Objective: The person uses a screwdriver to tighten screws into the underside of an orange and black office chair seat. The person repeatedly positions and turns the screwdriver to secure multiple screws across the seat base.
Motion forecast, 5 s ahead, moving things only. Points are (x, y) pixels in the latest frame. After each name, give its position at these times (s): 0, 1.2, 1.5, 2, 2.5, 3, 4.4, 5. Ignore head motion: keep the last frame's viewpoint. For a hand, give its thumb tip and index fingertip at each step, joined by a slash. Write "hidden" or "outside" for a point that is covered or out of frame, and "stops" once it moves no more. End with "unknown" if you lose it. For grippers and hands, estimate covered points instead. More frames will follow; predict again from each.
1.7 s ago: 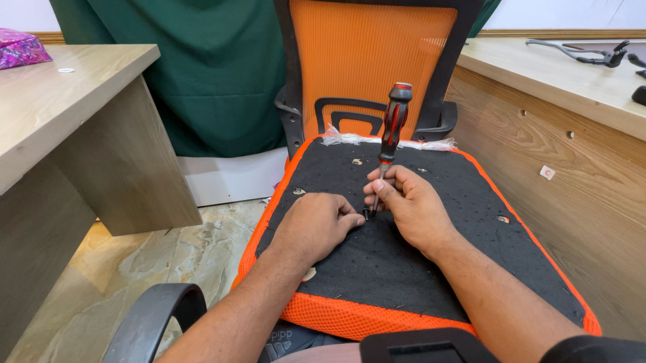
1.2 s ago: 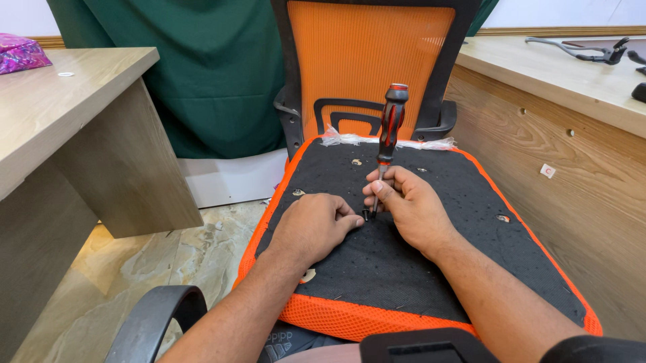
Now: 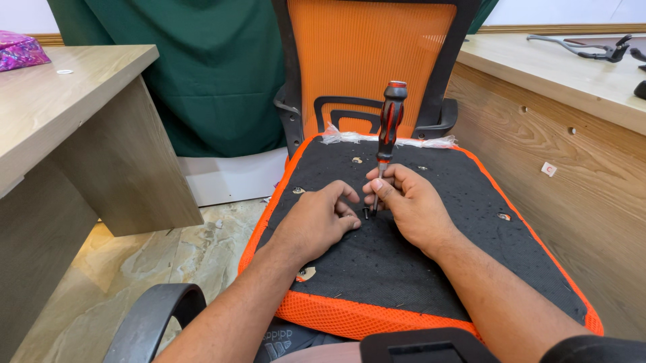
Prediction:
red and black screwdriver: (387, 142) (387, 142) (387, 142) (387, 142) (387, 141) (384, 141) (375, 154) (362, 148)
left hand: (358, 221)/(355, 204) (360, 225)/(351, 216) (363, 223)/(351, 216) (358, 214)/(349, 208) (349, 225)/(361, 208) (376, 214)/(374, 208) (321, 244)/(318, 234) (307, 227)/(304, 218)
right hand: (378, 182)/(369, 180) (377, 181)/(368, 179) (378, 181)/(369, 180) (378, 181)/(369, 179) (379, 180)/(370, 178) (384, 178)/(376, 176) (357, 192)/(350, 193) (343, 182)/(340, 181)

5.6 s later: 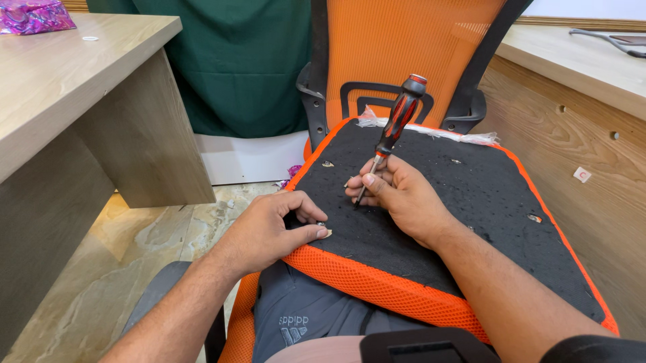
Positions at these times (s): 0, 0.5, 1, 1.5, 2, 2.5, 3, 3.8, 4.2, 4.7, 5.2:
red and black screwdriver: (390, 136) (387, 133) (374, 131) (342, 135) (329, 139) (314, 140) (335, 141) (330, 137) (363, 144) (352, 139) (351, 142)
left hand: (325, 235)/(320, 226) (327, 234)/(317, 228) (328, 231)/(320, 224) (324, 231)/(316, 209) (325, 232)/(313, 220) (332, 237)/(321, 194) (332, 225)/(325, 227) stops
right hand: (368, 175)/(362, 175) (362, 175)/(355, 173) (349, 175)/(343, 173) (327, 185)/(322, 183) (315, 190)/(314, 191) (318, 190)/(307, 189) (326, 171)/(313, 163) (321, 152)/(310, 147) (330, 115)/(350, 140) (322, 99)/(340, 126) (322, 101)/(355, 136)

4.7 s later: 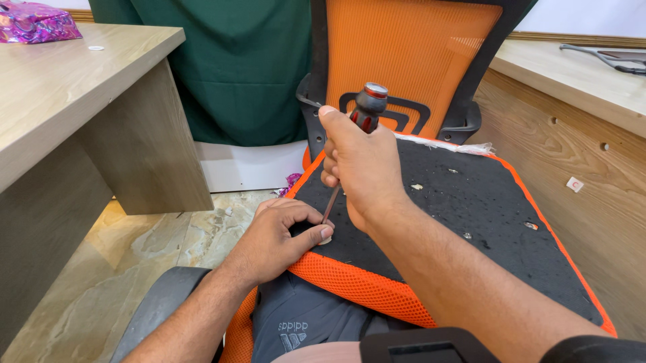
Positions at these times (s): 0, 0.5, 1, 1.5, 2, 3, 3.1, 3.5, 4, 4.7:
red and black screwdriver: (353, 149) (353, 153) (353, 150) (348, 148) (347, 148) (352, 147) (345, 145) (341, 149) (346, 146) (323, 145)
right hand: (325, 111)/(342, 136) (326, 113)/(358, 147) (333, 99)/(344, 129) (320, 107)/(348, 140) (325, 104)/(334, 133) (329, 115)/(338, 144) (316, 116)/(330, 139) (318, 98)/(341, 133) (328, 95)/(338, 118) (295, 93)/(319, 121)

